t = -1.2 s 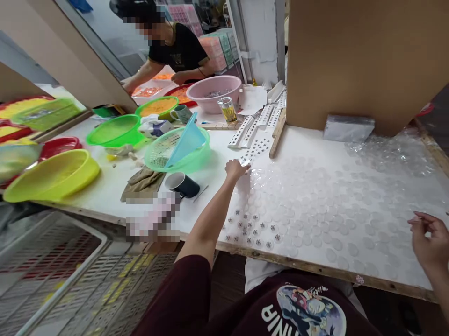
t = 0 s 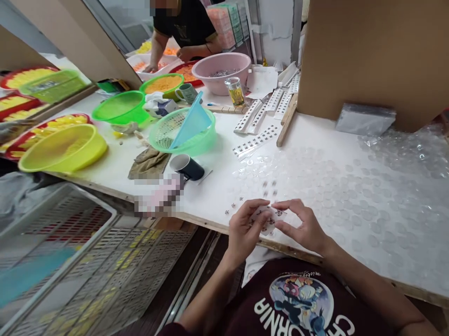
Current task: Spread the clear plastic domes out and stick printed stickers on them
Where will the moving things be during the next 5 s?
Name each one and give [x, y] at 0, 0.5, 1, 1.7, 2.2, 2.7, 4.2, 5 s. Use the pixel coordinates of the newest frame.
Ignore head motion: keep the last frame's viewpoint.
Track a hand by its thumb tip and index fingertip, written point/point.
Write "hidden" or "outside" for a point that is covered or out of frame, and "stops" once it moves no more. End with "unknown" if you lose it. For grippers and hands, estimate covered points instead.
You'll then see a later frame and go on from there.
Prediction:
printed sticker sheet: [267, 205] [253, 226] [245, 238] [231, 244] [235, 237] [233, 236] [236, 235] [228, 235]
left hand: [268, 211]/[269, 205] [249, 229]/[247, 212] [248, 234]/[246, 243] [238, 235]/[228, 256] [237, 229]/[232, 245] [235, 229]/[231, 244] [238, 229]/[234, 242] [233, 222]/[234, 225]
right hand: [274, 223]/[271, 206] [256, 233]/[259, 215] [252, 238]/[251, 235] [242, 232]/[244, 220] [245, 202]/[253, 188] [251, 194]/[245, 184] [251, 218]/[250, 213] [240, 222]/[236, 220]

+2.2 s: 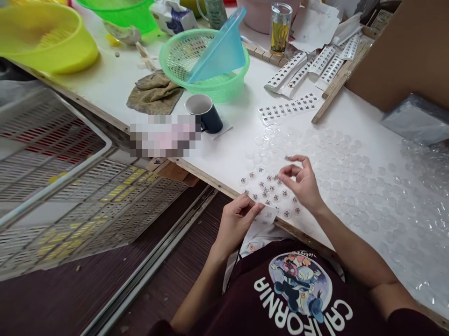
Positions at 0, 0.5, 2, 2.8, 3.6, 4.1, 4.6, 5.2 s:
printed sticker sheet: [265, 214] [260, 211] [263, 211] [256, 210] [261, 211] [262, 213] [267, 215] [267, 207]
left hand: [262, 204]/[253, 218] [256, 202]/[249, 216] [260, 203]/[252, 215] [256, 195]/[254, 197] [259, 195]/[257, 204] [259, 194]/[255, 208] [266, 198]/[258, 211] [262, 198]/[257, 209]
right hand: [276, 177]/[287, 163] [272, 168]/[269, 155] [267, 193]/[266, 188] [266, 197]/[261, 194] [266, 194]/[268, 194] [272, 191]/[273, 194] [269, 193]/[271, 178] [290, 176]/[292, 163]

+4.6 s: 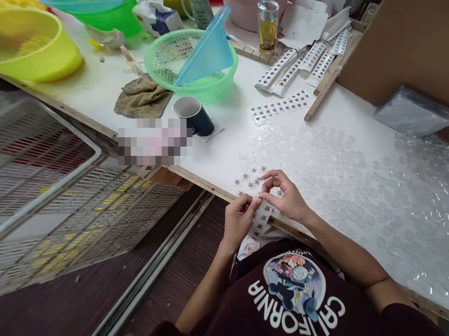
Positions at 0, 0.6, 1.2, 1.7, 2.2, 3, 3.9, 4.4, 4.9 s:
printed sticker sheet: [261, 217] [261, 208] stops
right hand: [262, 194]/[263, 179] [284, 175]/[286, 162] [288, 176]/[289, 178] [287, 185]/[286, 184] [267, 196]/[271, 194] [267, 199]/[268, 201] [260, 193]/[263, 177] [280, 163]/[285, 152] [280, 164]/[275, 155]

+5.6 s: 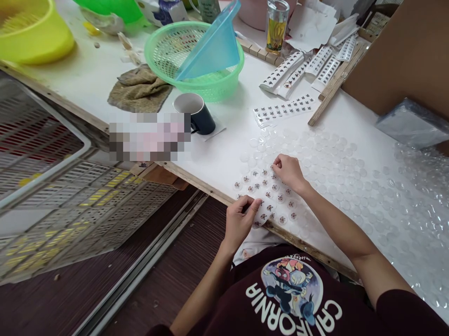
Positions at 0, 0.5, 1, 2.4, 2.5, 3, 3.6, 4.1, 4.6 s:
left hand: [258, 201]/[255, 212] [253, 198]/[248, 214] [258, 197]/[255, 205] [258, 197]/[255, 209] [258, 197]/[255, 209] [259, 197]/[254, 210] [259, 197]/[255, 210] [258, 198]/[254, 209] [255, 196]/[253, 197]
right hand: [275, 166]/[274, 168] [263, 194]/[265, 191] [269, 199]/[268, 199] [264, 179]/[270, 166] [270, 166]/[276, 154] [263, 162]/[259, 152] [271, 154]/[270, 156] [269, 156]/[266, 153] [258, 200]/[263, 199]

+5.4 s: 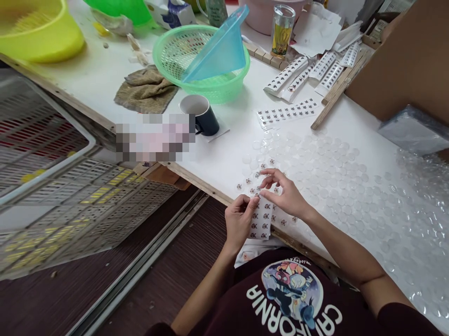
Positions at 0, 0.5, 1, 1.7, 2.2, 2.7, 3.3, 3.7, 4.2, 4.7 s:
right hand: [262, 191]/[261, 177] [251, 167]/[250, 155] [250, 168]/[240, 161] [254, 162]/[252, 164] [252, 177]/[255, 176] [268, 197]/[267, 196] [262, 182]/[264, 169] [249, 156]/[248, 143] [250, 151]/[244, 143] [261, 155]/[260, 157]

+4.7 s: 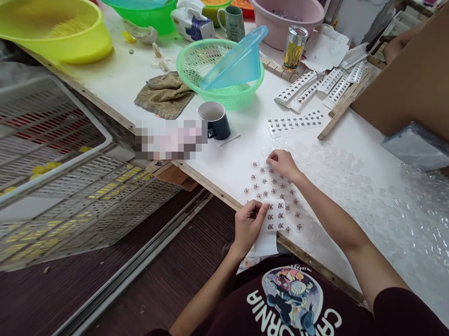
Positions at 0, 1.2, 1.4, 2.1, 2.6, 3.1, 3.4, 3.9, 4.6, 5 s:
printed sticker sheet: [268, 227] [273, 232] [274, 233] [274, 230] [272, 230] [272, 230] [272, 230] [271, 234] stops
left hand: [268, 205]/[264, 215] [274, 205]/[269, 215] [276, 205]/[270, 216] [274, 206]/[268, 218] [274, 206]/[268, 217] [274, 207]/[268, 218] [274, 207]/[269, 217] [273, 206]/[267, 217] [276, 205]/[271, 215] [277, 207]/[272, 216]
right hand: [269, 161]/[268, 163] [285, 206]/[285, 207] [287, 199]/[287, 195] [295, 170]/[299, 158] [293, 171]/[290, 160] [300, 173]/[300, 174] [300, 176]/[297, 175] [288, 192]/[289, 190] [291, 200]/[289, 198] [298, 189]/[303, 177]

